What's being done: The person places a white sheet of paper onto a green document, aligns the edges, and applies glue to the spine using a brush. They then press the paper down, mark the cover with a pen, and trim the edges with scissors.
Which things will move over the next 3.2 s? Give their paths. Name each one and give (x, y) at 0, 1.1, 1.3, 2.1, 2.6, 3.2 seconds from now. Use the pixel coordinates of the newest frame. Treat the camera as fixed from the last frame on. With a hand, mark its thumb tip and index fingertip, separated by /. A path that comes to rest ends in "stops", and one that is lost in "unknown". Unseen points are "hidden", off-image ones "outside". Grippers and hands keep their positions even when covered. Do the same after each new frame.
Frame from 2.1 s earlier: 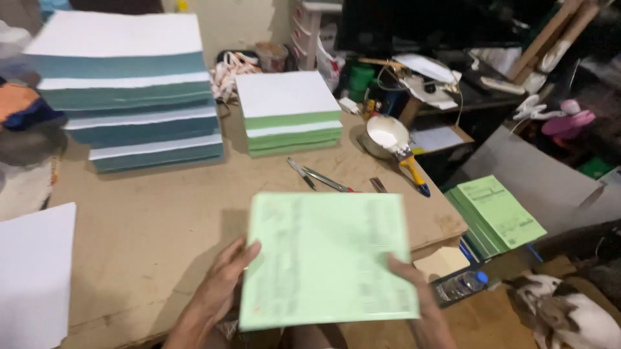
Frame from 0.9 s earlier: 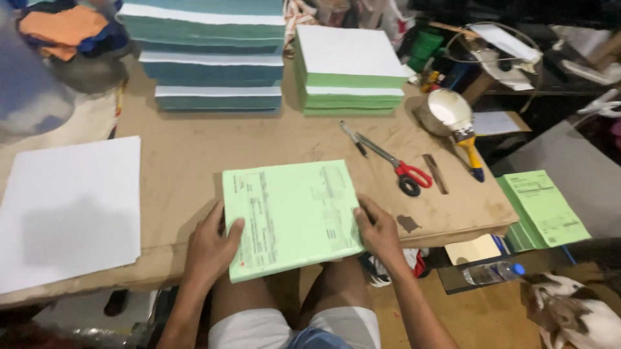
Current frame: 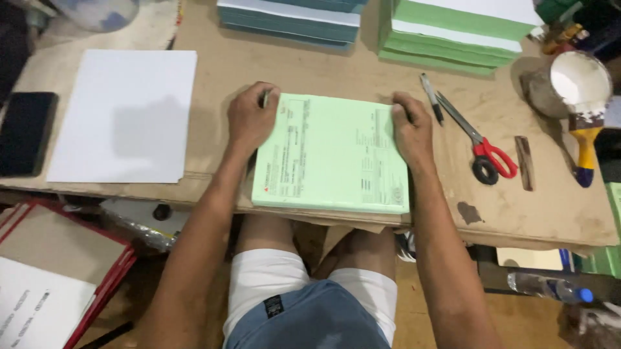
white sheet of paper: (126, 116) (126, 116) (126, 116) (126, 116) (127, 112) (293, 103)
left hand: (275, 92)/(277, 90) (352, 107)/(340, 106) (350, 110)/(338, 109) (186, 166)/(170, 125) (166, 180)/(158, 158) (275, 212)/(297, 205)
right hand: (396, 106)/(394, 94) (333, 225)/(339, 204) (328, 213)/(332, 198) (433, 164)/(426, 173) (428, 173)/(420, 171) (449, 174)/(442, 175)

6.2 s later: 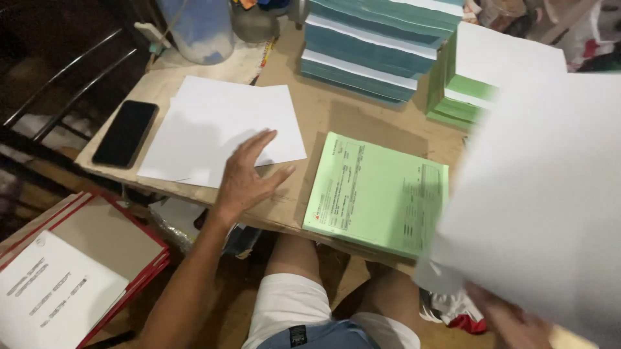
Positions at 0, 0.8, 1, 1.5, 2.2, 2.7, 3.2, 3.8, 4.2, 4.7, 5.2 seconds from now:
white sheet of paper: hidden (426, 187) (428, 193) (409, 187) (408, 229) (398, 192) (402, 187) (391, 184) (388, 183) (388, 191) (388, 189)
white sheet of paper: (238, 124) (244, 124) (245, 125) (279, 69) (464, 176) (404, 185) (409, 181) (395, 179) (391, 178) (390, 186) (389, 185)
left hand: (292, 172)/(274, 129) (260, 171)/(277, 143) (254, 164)/(277, 146) (247, 93)/(254, 77) (387, 104)/(393, 74) (326, 197)/(319, 181) (320, 183)/(321, 207) (313, 212)/(310, 196) (311, 218)/(310, 203) (310, 225)/(310, 208) (308, 222)/(311, 206)

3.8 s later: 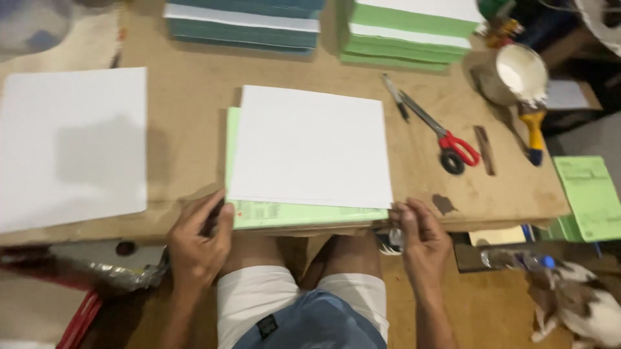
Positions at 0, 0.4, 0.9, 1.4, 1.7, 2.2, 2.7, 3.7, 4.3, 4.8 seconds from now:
white sheet of paper: (310, 150) (306, 150) (307, 160) (306, 158) (303, 159) (304, 159) (304, 155) (335, 133) (366, 108) (367, 109)
white sheet of paper: (310, 145) (306, 146) (306, 156) (305, 154) (304, 154) (304, 154) (304, 151) (335, 130) (367, 104) (368, 106)
left hand: (230, 210)/(222, 191) (228, 217)/(223, 200) (229, 227)/(224, 206) (225, 224)/(226, 203) (220, 226)/(222, 204) (220, 230)/(220, 210) (225, 235)/(222, 217) (360, 224)/(370, 212) (361, 228)/(384, 207) (331, 226)/(342, 209)
right hand: (408, 211)/(406, 201) (400, 209)/(397, 198) (399, 211)/(402, 198) (399, 212)/(398, 197) (398, 216)/(396, 199) (401, 216)/(400, 200) (398, 218)/(401, 204) (403, 153)/(413, 143) (425, 139)/(443, 135) (381, 224)/(381, 217)

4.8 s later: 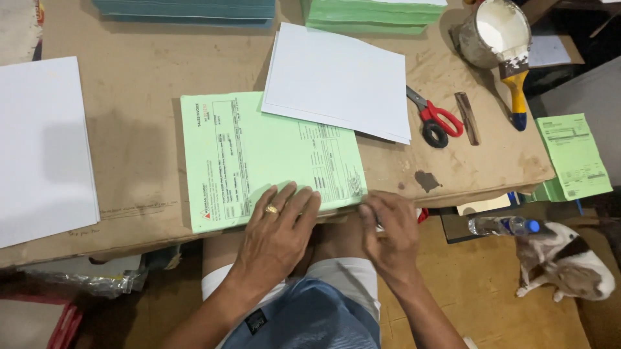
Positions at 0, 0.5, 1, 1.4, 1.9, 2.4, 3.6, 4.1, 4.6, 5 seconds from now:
left hand: (309, 216)/(319, 197) (316, 211)/(327, 196) (302, 209)/(301, 202) (224, 227)/(212, 220) (210, 230)/(203, 229) (226, 229)/(212, 222) (333, 207)/(341, 199) (337, 207)/(341, 197) (337, 209)/(349, 191) (294, 219)/(300, 200)
right hand: (363, 208)/(363, 201) (351, 206)/(356, 198) (354, 205)/(357, 201) (351, 201)/(353, 199) (180, 211)/(173, 187) (346, 174)/(318, 160) (357, 205)/(344, 194) (361, 205)/(347, 199) (360, 203)/(354, 196) (369, 207)/(364, 197)

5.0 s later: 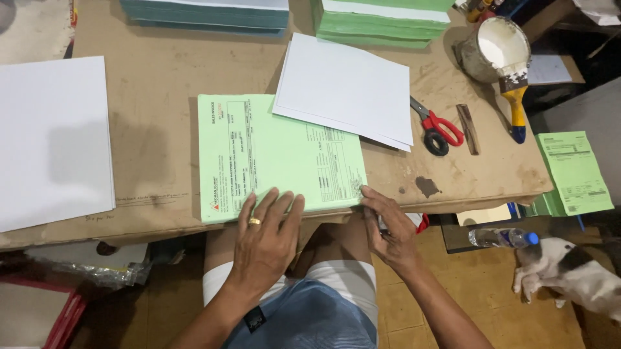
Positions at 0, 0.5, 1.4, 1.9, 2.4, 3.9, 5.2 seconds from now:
white sheet of paper: (344, 92) (344, 92) (306, 136) (288, 144) (287, 145) (278, 145) (279, 145)
white sheet of paper: (346, 89) (346, 89) (307, 131) (287, 138) (286, 139) (278, 139) (278, 139)
left hand: (295, 219)/(301, 200) (264, 224)/(253, 199) (187, 216)/(184, 194) (194, 217)/(199, 196) (194, 220)/(199, 201) (200, 219)/(191, 203) (207, 217)/(197, 200)
right hand: (368, 210)/(363, 200) (386, 193)/(387, 176) (367, 166)/(365, 158) (350, 168)/(373, 189) (348, 171)/(362, 177) (379, 199)/(378, 185) (371, 196)/(381, 181)

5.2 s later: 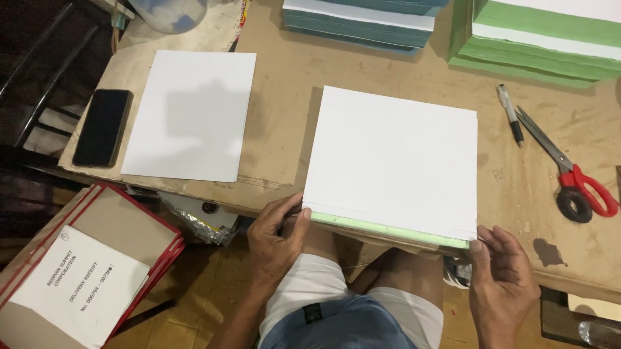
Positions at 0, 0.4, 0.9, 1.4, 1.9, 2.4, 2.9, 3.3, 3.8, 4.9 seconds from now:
yellow-handled glue brush: outside outside outside outside outside outside outside outside outside (508, 274)
left hand: (307, 212)/(303, 193) (302, 212)/(297, 197) (302, 219)/(294, 199) (301, 220)/(296, 203) (305, 220)/(300, 202) (297, 213)/(291, 195) (398, 188)/(407, 161) (403, 201)/(404, 168) (395, 205)/(401, 169) (395, 209)/(392, 169)
right hand: (477, 242)/(493, 229) (476, 245)/(490, 230) (479, 248)/(493, 231) (481, 250)/(493, 234) (484, 250)/(497, 237) (494, 250)/(506, 240) (608, 239)/(617, 229) outside outside (481, 261)/(488, 256)

